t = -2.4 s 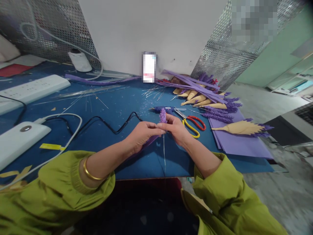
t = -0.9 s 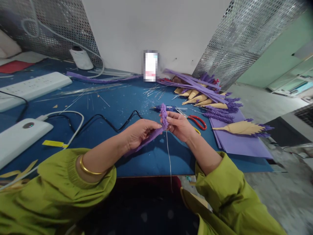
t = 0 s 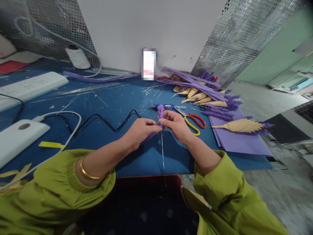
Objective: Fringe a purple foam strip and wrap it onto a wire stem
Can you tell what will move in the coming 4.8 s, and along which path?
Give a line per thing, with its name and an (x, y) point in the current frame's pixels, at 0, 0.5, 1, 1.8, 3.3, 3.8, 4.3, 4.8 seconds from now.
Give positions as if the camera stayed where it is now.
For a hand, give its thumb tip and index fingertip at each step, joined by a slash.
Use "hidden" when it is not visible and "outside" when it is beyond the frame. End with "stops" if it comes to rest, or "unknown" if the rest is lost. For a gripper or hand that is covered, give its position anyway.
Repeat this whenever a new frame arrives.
purple fringed foam strip on wire stem: (161, 122) (161, 121) (157, 117) (149, 116) (145, 123) (144, 123) (144, 122) (140, 117)
blue hot glue gun: (166, 107) (166, 107) (166, 107) (166, 107) (166, 110) (186, 99) (180, 102) (168, 115)
left hand: (163, 129)/(162, 131) (163, 129)/(162, 130) (163, 121)/(161, 122) (153, 108)/(155, 114) (154, 112)/(153, 116) (152, 110)/(152, 114) (151, 109)/(151, 113) (147, 105)/(145, 107)
right hand: (158, 120)/(161, 120) (158, 120)/(162, 120) (161, 116)/(160, 117) (155, 128)/(155, 131) (168, 114)/(172, 119) (177, 107)/(177, 106) (174, 109)/(173, 108) (163, 122)/(166, 122)

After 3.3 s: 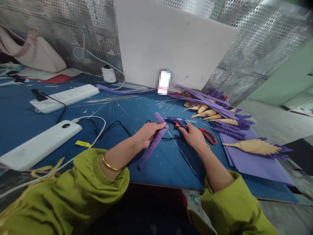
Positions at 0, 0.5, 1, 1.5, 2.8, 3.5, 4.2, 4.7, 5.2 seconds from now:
purple fringed foam strip on wire stem: (160, 133) (159, 132) (159, 131) (157, 127) stops
blue hot glue gun: (179, 123) (200, 114) (195, 116) (183, 127) (179, 130) (179, 131) (178, 131) (178, 132) (177, 134)
left hand: (170, 123)/(168, 127) (167, 121)/(166, 125) (167, 121)/(166, 124) (164, 117)/(161, 119) (163, 117)/(162, 119) stops
right hand: (180, 127)/(184, 131) (191, 121)/(190, 120) (189, 123)/(187, 121) (178, 133)/(179, 134) (174, 136)/(179, 136) (174, 137)/(179, 136) (173, 138)/(179, 137) (172, 139)/(179, 140) (171, 140)/(181, 141)

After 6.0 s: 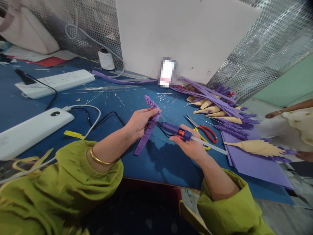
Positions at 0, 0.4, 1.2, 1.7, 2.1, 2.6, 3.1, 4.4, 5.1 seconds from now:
purple fringed foam strip on wire stem: (154, 120) (154, 120) (151, 119) (156, 122) (161, 125) (174, 131) (177, 132) (175, 129) (173, 130)
blue hot glue gun: (176, 131) (176, 131) (197, 118) (180, 122) (178, 120) (173, 118) stops
left hand: (160, 109)/(160, 112) (161, 109)/(160, 111) (157, 107)/(157, 109) (162, 112)/(163, 115) (169, 118)/(170, 120) (179, 133)/(178, 136) (179, 136)/(178, 139) (179, 137)/(175, 139) (181, 136)/(179, 137)
right hand: (169, 137)/(181, 139) (169, 137)/(179, 139) (197, 117)/(187, 125) (179, 123)/(179, 123) (181, 122)/(182, 117) (175, 129)/(173, 126) (179, 127)/(176, 125) (171, 128)/(175, 130) (173, 127)/(173, 126)

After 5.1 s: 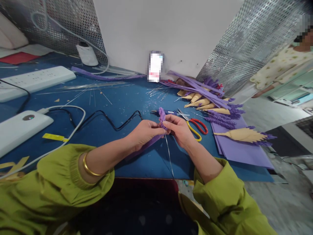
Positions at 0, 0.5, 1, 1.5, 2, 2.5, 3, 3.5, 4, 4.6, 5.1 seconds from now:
right hand: (162, 122)/(163, 122) (164, 124)/(163, 121) (165, 125)/(166, 124) (161, 127)/(165, 125) (160, 125)/(167, 125) (162, 122)/(165, 125) (165, 123)/(162, 121) (168, 123)/(166, 121) (164, 129)/(166, 126) (162, 126)/(166, 125) (159, 125)/(167, 126)

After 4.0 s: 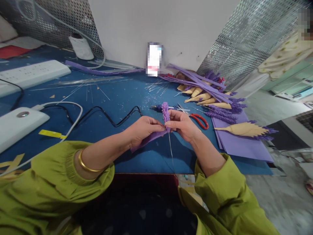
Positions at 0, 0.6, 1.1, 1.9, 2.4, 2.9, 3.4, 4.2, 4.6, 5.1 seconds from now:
purple fringed foam strip on wire stem: (166, 124) (166, 123) (165, 119) (163, 118) (157, 115) (154, 117) (152, 120) (147, 116) (148, 115) (145, 113)
blue hot glue gun: (160, 108) (160, 108) (160, 108) (160, 108) (160, 108) (160, 108) (160, 108) (173, 107) (186, 102) (175, 111)
left hand: (167, 129)/(168, 131) (166, 128)/(166, 130) (168, 129)/(165, 130) (168, 124)/(165, 126) (163, 108)/(160, 117) (163, 114)/(160, 116) (161, 114)/(160, 116) (155, 107)/(155, 109) (155, 107)/(155, 109) (150, 103)/(150, 104)
right hand: (164, 124)/(166, 121) (162, 121)/(166, 120) (159, 121)/(167, 122) (164, 114)/(164, 115) (160, 122)/(160, 126) (158, 125)/(158, 129) (160, 124)/(159, 128) (172, 111)/(173, 114) (180, 107)/(177, 106) (170, 118)/(169, 120)

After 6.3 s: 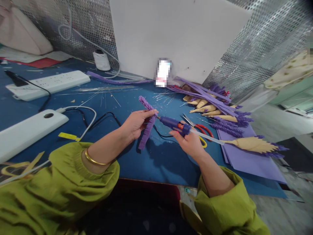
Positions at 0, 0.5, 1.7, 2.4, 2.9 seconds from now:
blue hot glue gun: (176, 125) (175, 126) (173, 129) (172, 130) (188, 117)
right hand: (170, 131)/(172, 131) (169, 132)/(173, 133) (166, 135)/(175, 137) (166, 137)/(174, 137) (185, 115)/(179, 121)

